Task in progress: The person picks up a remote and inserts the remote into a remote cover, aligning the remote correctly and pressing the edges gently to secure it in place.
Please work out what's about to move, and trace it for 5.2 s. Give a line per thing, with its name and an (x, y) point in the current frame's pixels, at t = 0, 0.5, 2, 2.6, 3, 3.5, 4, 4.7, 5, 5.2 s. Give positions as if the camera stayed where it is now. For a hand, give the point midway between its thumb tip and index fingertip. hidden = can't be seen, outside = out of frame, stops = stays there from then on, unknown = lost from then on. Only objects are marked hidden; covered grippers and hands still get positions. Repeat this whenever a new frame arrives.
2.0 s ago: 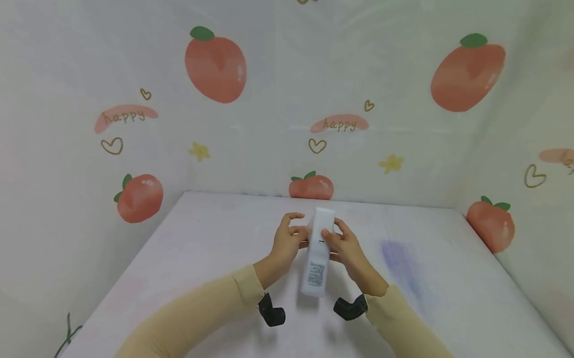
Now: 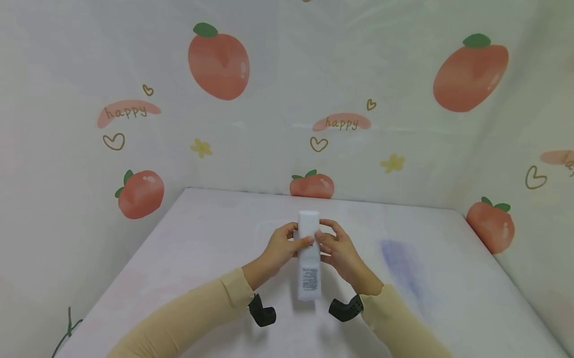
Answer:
left hand: (309, 234) (307, 239) (315, 233) (307, 229) (309, 230) (310, 238) (309, 229) (301, 225) (306, 229) (307, 234)
right hand: (317, 226) (323, 227) (320, 227) (317, 240) (321, 236) (320, 230) (319, 220) (319, 231) stops

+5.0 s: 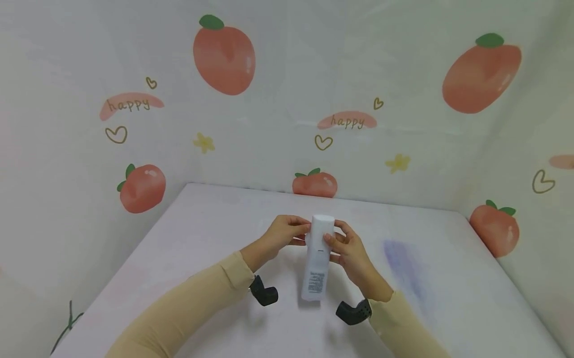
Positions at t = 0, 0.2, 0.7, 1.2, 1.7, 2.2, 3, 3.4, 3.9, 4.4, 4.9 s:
left hand: (309, 228) (310, 233) (310, 236) (308, 229) (310, 234) (304, 219) (313, 224) (315, 218) (313, 228) stops

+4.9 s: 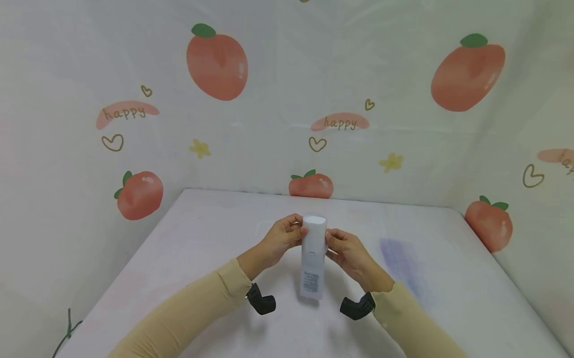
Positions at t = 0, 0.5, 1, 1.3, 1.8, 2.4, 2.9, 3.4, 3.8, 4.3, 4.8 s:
white remote control: (313, 258) (310, 263) (317, 268) (315, 261) (305, 270) (309, 260) (304, 258) (306, 258) (305, 248) (311, 241) (309, 240)
clear silicone remote cover: (313, 260) (310, 265) (318, 269) (315, 262) (306, 270) (310, 260) (304, 259) (306, 259) (305, 249) (311, 241) (309, 242)
left hand: (306, 229) (308, 231) (312, 237) (311, 231) (308, 237) (304, 228) (299, 226) (301, 230) (301, 236) (304, 242) (300, 236)
right hand: (322, 234) (325, 232) (329, 229) (326, 226) (321, 237) (324, 226) (319, 234) (310, 241) (313, 236) (318, 235) (317, 233)

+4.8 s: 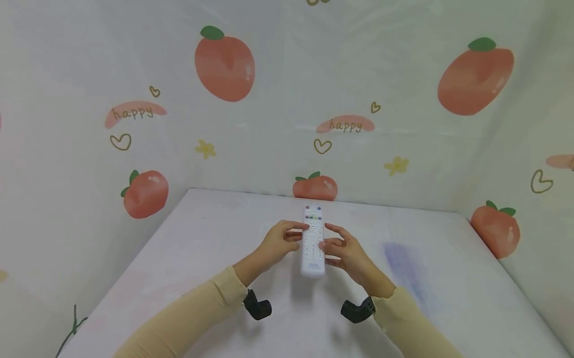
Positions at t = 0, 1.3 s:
white remote control: (313, 242) (313, 265)
clear silicone remote cover: (313, 244) (313, 267)
left hand: (304, 237) (306, 256)
right hand: (322, 235) (318, 260)

